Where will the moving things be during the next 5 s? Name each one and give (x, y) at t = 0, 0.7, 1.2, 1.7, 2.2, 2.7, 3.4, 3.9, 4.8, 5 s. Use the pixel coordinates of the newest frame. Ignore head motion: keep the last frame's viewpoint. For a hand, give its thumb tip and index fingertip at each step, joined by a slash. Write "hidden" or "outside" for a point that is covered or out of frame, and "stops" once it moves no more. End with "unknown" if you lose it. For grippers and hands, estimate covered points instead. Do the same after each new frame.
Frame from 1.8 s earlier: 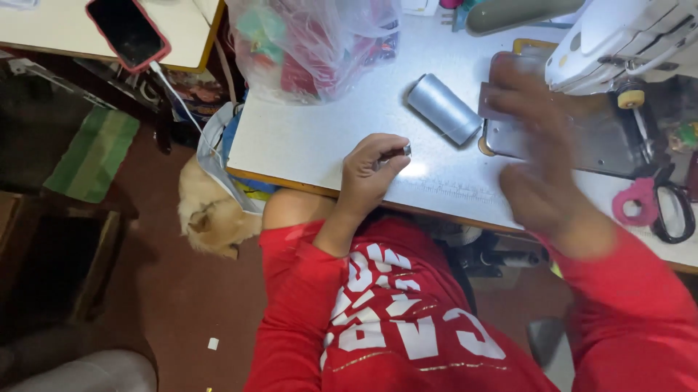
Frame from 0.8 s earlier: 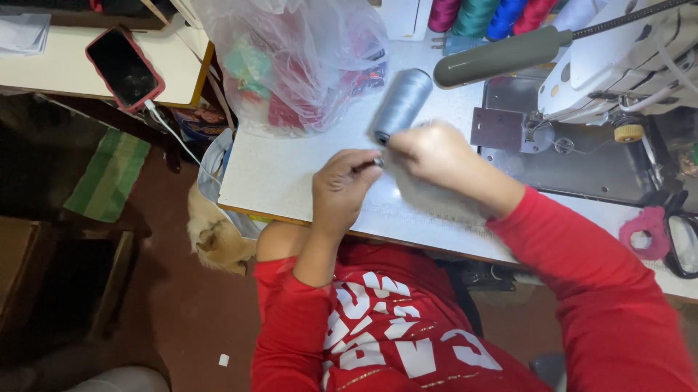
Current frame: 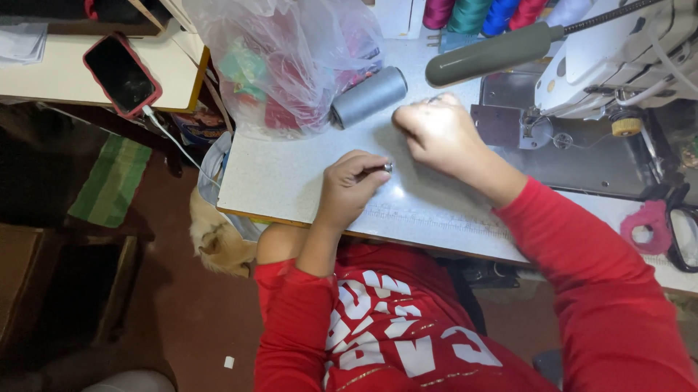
small metal bobbin: (387, 167) (368, 154) (380, 165) (378, 161) (371, 158) (374, 161) (381, 164) (375, 160) (377, 164) (380, 167)
gray-blue thread spool: (369, 97) (373, 107) (374, 108) (380, 102) (376, 113) (371, 111) (373, 104) (389, 97) (402, 95) (405, 90)
left hand: (387, 170)/(383, 157) (372, 161)/(368, 150) (381, 168)/(377, 158) (381, 168)/(377, 158) (376, 165)/(371, 155) (377, 167)/(373, 156) (383, 170)/(381, 160) (378, 165)/(373, 155) (380, 170)/(377, 161) (384, 172)/(380, 161)
right hand: (405, 136)/(401, 139) (403, 158)/(392, 164) (397, 146)/(387, 142) (398, 160)/(390, 158) (394, 182)/(394, 185) (392, 158)/(393, 158) (405, 163)/(396, 163) (402, 178)/(392, 178) (402, 178)/(387, 174) (398, 157)/(395, 156)

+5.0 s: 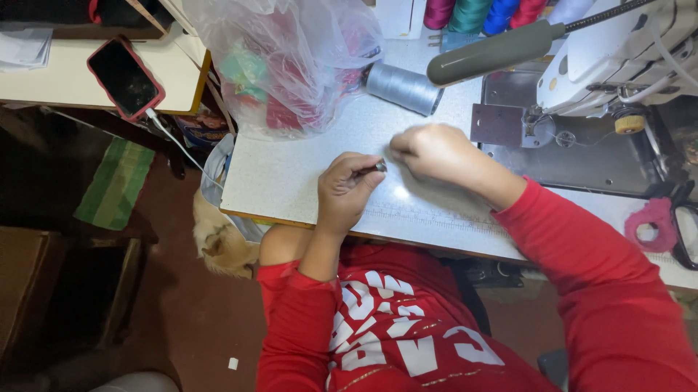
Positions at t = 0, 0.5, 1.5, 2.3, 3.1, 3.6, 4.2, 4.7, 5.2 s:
gray-blue thread spool: (404, 88) (407, 93) (406, 84) (383, 85) (387, 92) stops
right hand: (399, 156)/(395, 155) (401, 159)/(394, 156) (400, 162)/(388, 157) (402, 166)/(386, 164) (395, 174)/(387, 175) (396, 159)/(389, 159) (388, 186)/(383, 189) stops

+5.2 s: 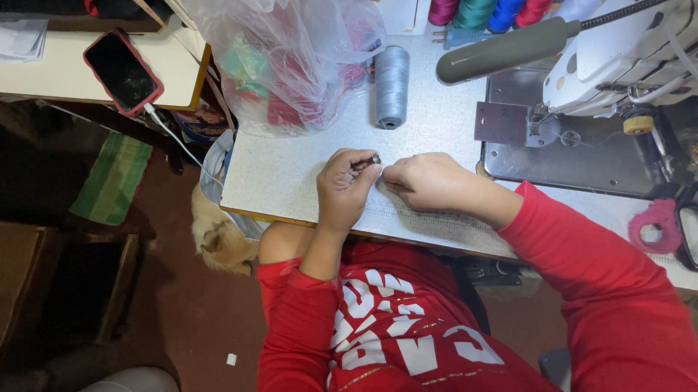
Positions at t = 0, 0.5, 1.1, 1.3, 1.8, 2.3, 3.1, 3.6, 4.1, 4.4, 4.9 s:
small metal bobbin: (375, 159) (387, 170) (373, 159) (390, 172) (386, 168) stops
left hand: (378, 164)/(373, 155) (387, 174)/(385, 162) (376, 164)/(370, 154) (390, 174)/(387, 161) stops
right hand: (393, 186)/(388, 186) (401, 161)/(392, 159) (403, 182)/(391, 183) (409, 156)/(397, 151) (407, 169)/(397, 168) (405, 178)/(394, 179) (400, 182)/(396, 185) stops

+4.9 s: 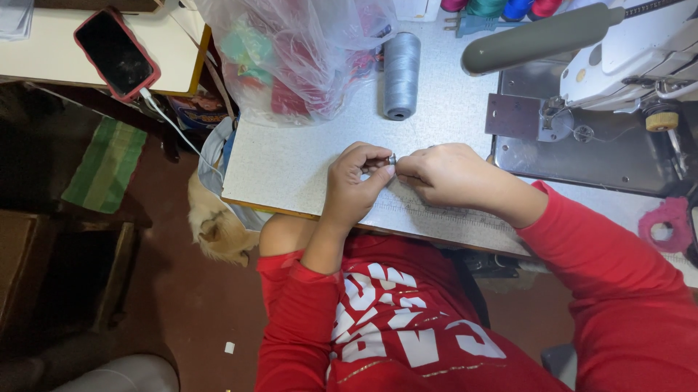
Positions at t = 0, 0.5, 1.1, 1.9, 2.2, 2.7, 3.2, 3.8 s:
small metal bobbin: (392, 159) (392, 160) (389, 156) (395, 161) (386, 154) (387, 156) (378, 150) (375, 149)
left hand: (394, 165)/(391, 155) (394, 164)/(391, 155) (390, 160)/(387, 150) (396, 166)/(392, 153) (387, 159)/(383, 148) (389, 161)/(382, 149) (380, 155)/(373, 146) (375, 153)/(371, 145)
right hand: (410, 176)/(405, 181) (409, 174)/(404, 178) (409, 163)/(400, 163) (404, 141)/(405, 150) (396, 154)/(396, 163) (402, 154)/(398, 157) (399, 165)/(392, 167) (395, 167)/(394, 168)

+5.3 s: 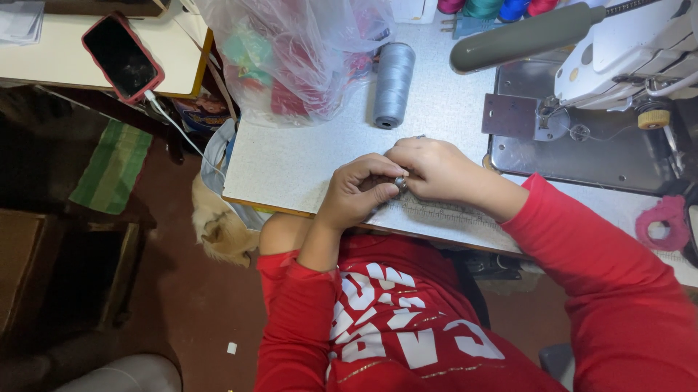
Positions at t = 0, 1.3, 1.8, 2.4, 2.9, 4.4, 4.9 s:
small metal bobbin: (399, 182) (399, 180) (400, 190) (390, 183) (390, 183) (372, 162) (373, 162)
left hand: (400, 187)/(402, 173) (401, 184)/(398, 172) (399, 177)/(399, 172) (389, 166)/(392, 164) (389, 173)/(387, 160) (376, 168)/(370, 155) (376, 170)/(374, 163)
right hand: (399, 175)/(396, 173) (397, 176)/(398, 174) (394, 175)/(400, 175) (396, 165)/(399, 168) (399, 152)/(396, 156) (397, 177)/(398, 177) (396, 187)/(393, 187)

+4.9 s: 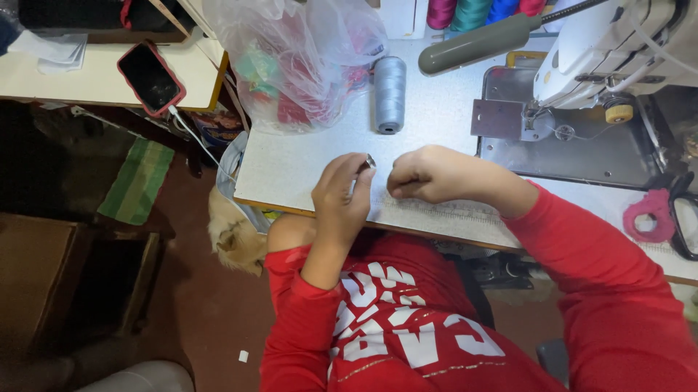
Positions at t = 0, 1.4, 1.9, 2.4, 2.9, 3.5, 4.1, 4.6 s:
small metal bobbin: (370, 162) (384, 170) (399, 176) (371, 165) (400, 178) (399, 169) (384, 164) (394, 166)
gray-blue thread spool: (389, 95) (389, 95) (389, 95) (389, 95) (389, 95) (374, 117) (382, 130) (382, 139)
left hand: (372, 170)/(370, 163) (387, 178)/(386, 168) (400, 182)/(396, 172) (375, 173)/(373, 165) (401, 180)/(397, 171) (395, 170)/(397, 165) (386, 168)/(385, 162) (391, 170)/(389, 161)
right hand: (393, 187)/(391, 187) (398, 178)/(395, 176) (395, 174)/(397, 173) (395, 192)/(392, 193) (399, 161)/(400, 159) (397, 159)/(397, 163) (406, 182)/(404, 183) (400, 160)/(403, 165)

